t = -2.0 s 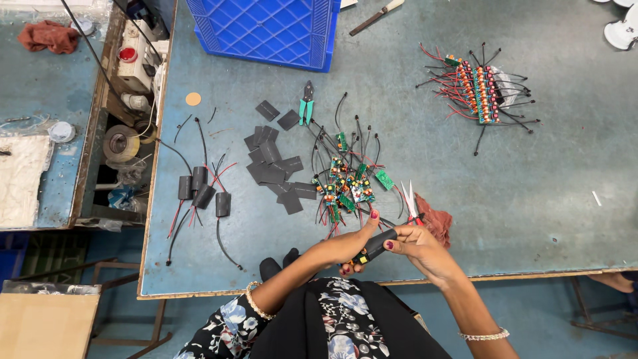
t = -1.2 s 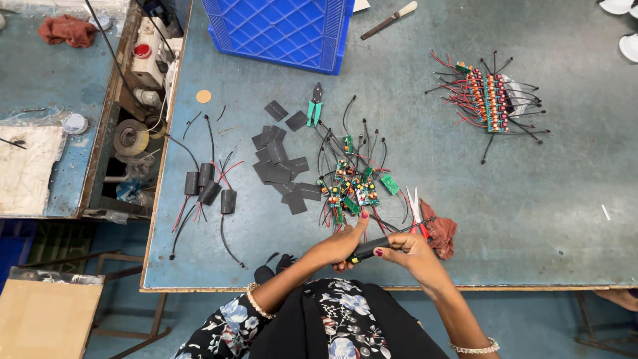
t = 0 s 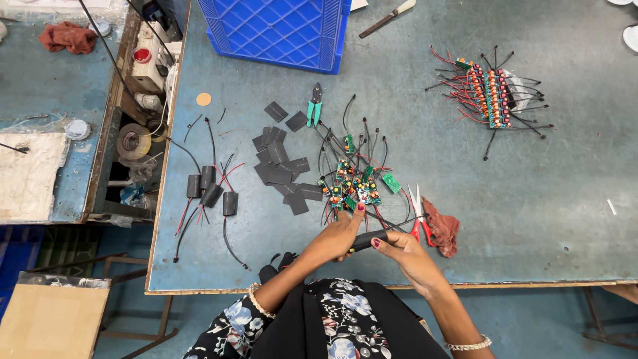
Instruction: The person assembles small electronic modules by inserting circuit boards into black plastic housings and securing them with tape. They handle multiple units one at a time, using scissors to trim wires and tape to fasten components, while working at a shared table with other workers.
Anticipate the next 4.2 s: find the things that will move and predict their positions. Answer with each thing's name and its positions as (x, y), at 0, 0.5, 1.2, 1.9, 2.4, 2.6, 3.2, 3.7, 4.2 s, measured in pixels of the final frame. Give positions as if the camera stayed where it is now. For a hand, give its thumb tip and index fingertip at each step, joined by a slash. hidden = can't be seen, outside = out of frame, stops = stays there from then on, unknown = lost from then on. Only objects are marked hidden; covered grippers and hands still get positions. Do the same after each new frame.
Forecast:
black plastic sleeve: (369, 240) (366, 236) (361, 202) (353, 201) (348, 208) (349, 214) (322, 209) (324, 201) (329, 205)
green circuit board with wires: (354, 249) (354, 243) (358, 225) (363, 231) (361, 226) (361, 231) (334, 221) (337, 214) (348, 221)
red-handled scissors: (420, 219) (420, 219) (420, 219) (420, 219) (420, 219) (420, 219) (419, 223) (420, 233) (453, 253)
left hand: (361, 206)/(345, 224) (362, 211)/(358, 232) (356, 207)/(352, 189) (357, 188)/(369, 186) (342, 176)/(345, 200) (351, 185)/(346, 207) (320, 182)/(314, 204) (318, 170)/(316, 198) (318, 172)/(322, 200)
right hand: (375, 244)/(368, 244) (368, 242)/(363, 244) (356, 229)/(365, 211) (371, 228)/(358, 215) (367, 228)/(365, 217) (366, 233)/(364, 222) (417, 223)/(425, 213) (413, 217)/(411, 224) (434, 251)/(422, 220)

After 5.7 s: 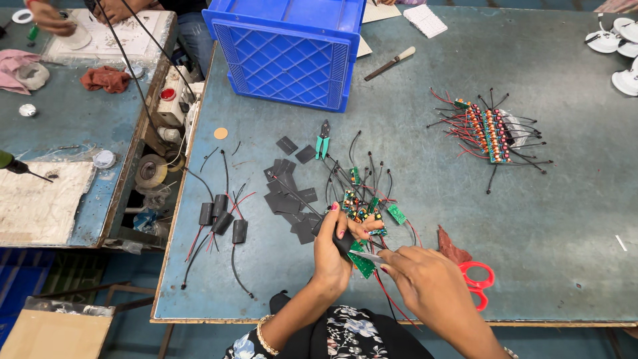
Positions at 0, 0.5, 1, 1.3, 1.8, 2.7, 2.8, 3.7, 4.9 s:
black plastic sleeve: (343, 242) (346, 241) (335, 233) (331, 234) (340, 241) (344, 243) (346, 246) (346, 248) (362, 254)
green circuit board with wires: (362, 259) (364, 258) (353, 249) (349, 248) (357, 260) (359, 259) (359, 263) (356, 265) (377, 275)
red-handled scissors: (424, 273) (415, 282) (418, 257) stops
left hand: (332, 206)/(340, 233) (329, 208)/(341, 235) (322, 201)/(326, 229) (321, 201)/(324, 228) (335, 207)/(334, 232) (340, 210)/(336, 236) (349, 213)/(340, 238) (346, 219)/(344, 240) (359, 211)/(361, 239)
right hand: (388, 269)/(381, 254) (379, 265)/(383, 254) (403, 241)/(404, 238) (394, 229)/(398, 213) (371, 280)/(365, 245) (366, 274)/(370, 259) (369, 278)/(373, 262) (366, 276)/(369, 268) (377, 285)/(366, 286)

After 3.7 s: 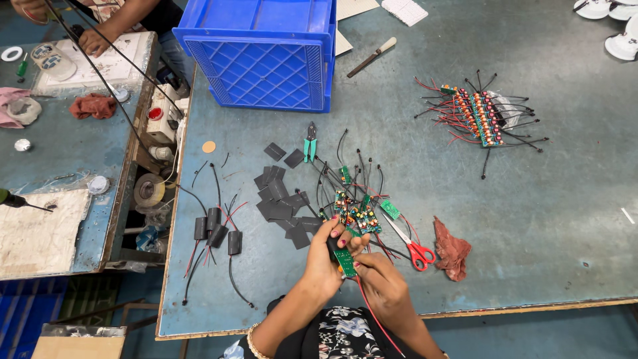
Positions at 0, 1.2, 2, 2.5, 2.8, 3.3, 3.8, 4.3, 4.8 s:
black plastic sleeve: (336, 246) (342, 252) (334, 236) (342, 241) (343, 245) (359, 222) (346, 232) (342, 236) (327, 249)
green circuit board with wires: (345, 262) (362, 271) (358, 274) (363, 273) (358, 277) (364, 255) (353, 261) (354, 267) (357, 273)
left hand: (333, 217)/(332, 238) (335, 209)/(341, 237) (346, 214)/(341, 245) (337, 253)/(363, 241) (340, 269)/(369, 262) (350, 245)/(351, 231) (342, 252)/(335, 247) (343, 262)/(338, 253) (317, 259)/(344, 232)
right hand: (355, 273)/(357, 264) (365, 281)/(355, 283) (365, 286)/(350, 288) (371, 284)/(362, 298) (368, 290)/(358, 268) (359, 267)/(359, 254) (350, 277)/(353, 266) (350, 280)/(351, 277) (363, 281)/(353, 293)

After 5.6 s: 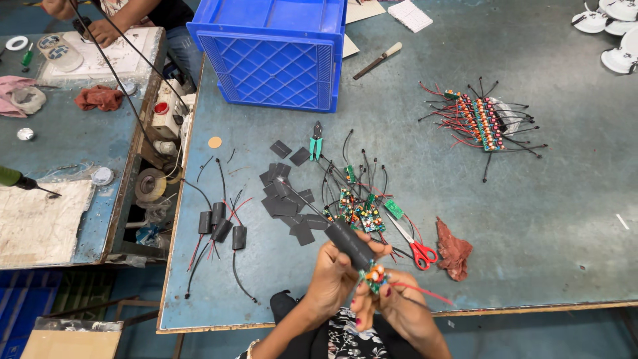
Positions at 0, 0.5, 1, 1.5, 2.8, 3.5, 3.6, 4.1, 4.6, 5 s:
black plastic sleeve: (350, 245) (356, 240) (355, 248) (355, 249) (335, 244) (329, 244) hidden hidden hidden hidden
green circuit board with wires: (376, 276) (388, 258) (387, 259) (385, 257) (347, 257) (346, 252) (345, 250) (354, 260) (363, 271) (359, 272)
left hand: (340, 258)/(365, 236) (351, 249)/(326, 226) (344, 252)/(343, 240) (339, 253)/(345, 252) (320, 202)/(325, 218) (323, 205)/(320, 221) (323, 203)/(319, 220) (323, 202)/(321, 226) (339, 213)/(338, 236) (350, 223)/(352, 245)
right hand: (388, 287)/(361, 291) (390, 267)/(395, 254) (392, 265)/(392, 257) (388, 266)/(388, 253) (353, 282)/(356, 261) (377, 273)/(372, 261) (376, 272)/(373, 262) (375, 276)/(375, 270) (373, 279)/(380, 276) (373, 271)/(378, 269)

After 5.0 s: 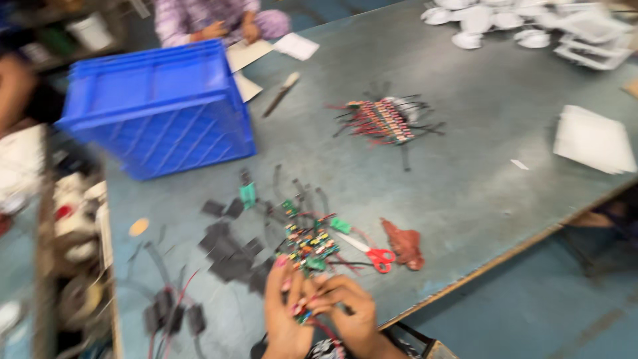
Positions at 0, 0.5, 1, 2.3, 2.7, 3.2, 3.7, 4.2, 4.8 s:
black plastic sleeve: hidden (280, 276) (277, 278) (279, 280) (282, 287) (290, 289) (290, 290) (298, 296) (299, 298)
green circuit board with wires: (303, 313) (305, 302) (305, 310) (306, 312) (305, 312) (300, 300) (302, 298) (299, 291) (295, 293)
left hand: (279, 269)/(287, 289) (280, 259)/(295, 259) (280, 255)/(287, 273) (288, 257)/(297, 256) (290, 266)/(304, 262) (283, 253)/(293, 268) (292, 263)/(298, 284) (302, 270)/(310, 285) (304, 273)/(314, 274)
right hand: (318, 305)/(321, 302) (322, 304)/(318, 292) (317, 316)/(319, 298) (320, 313)/(323, 300) (320, 306)/(326, 301) (317, 303)/(318, 289) (315, 300)/(324, 297) (327, 307)/(328, 287) (341, 304)/(340, 270)

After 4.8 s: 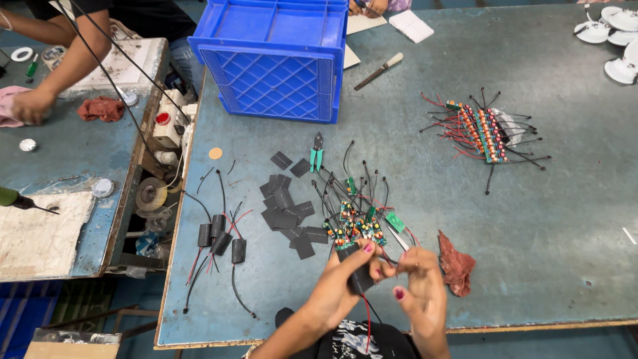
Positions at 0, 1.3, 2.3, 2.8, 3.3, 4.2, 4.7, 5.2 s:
black plastic sleeve: (356, 269) (347, 277) (326, 270) (205, 218) (214, 228) (237, 248) stops
green circuit board with wires: (354, 263) (346, 279) (324, 272) (205, 219) (214, 228) (237, 248) stops
black plastic sleeve: (304, 247) (304, 247) (304, 247) (304, 247) (304, 247) (310, 245) (360, 266) (358, 254)
green circuit board with wires: hidden hidden hidden (341, 234) (348, 231) (376, 255) (388, 269) (403, 266)
left hand: (369, 248)/(377, 253) (370, 254)/(375, 258) (367, 248)/(368, 251) (242, 214)/(233, 208) (260, 231)/(248, 222) (309, 241)/(303, 235) (352, 262)/(351, 261) (348, 228)/(367, 221)
right hand: (396, 292)/(403, 259) (353, 268)/(356, 255) (349, 255)/(353, 252) (381, 240)/(385, 220) (335, 245)/(349, 240) (380, 257)/(377, 257) (380, 272)/(375, 265) (387, 261)/(386, 253)

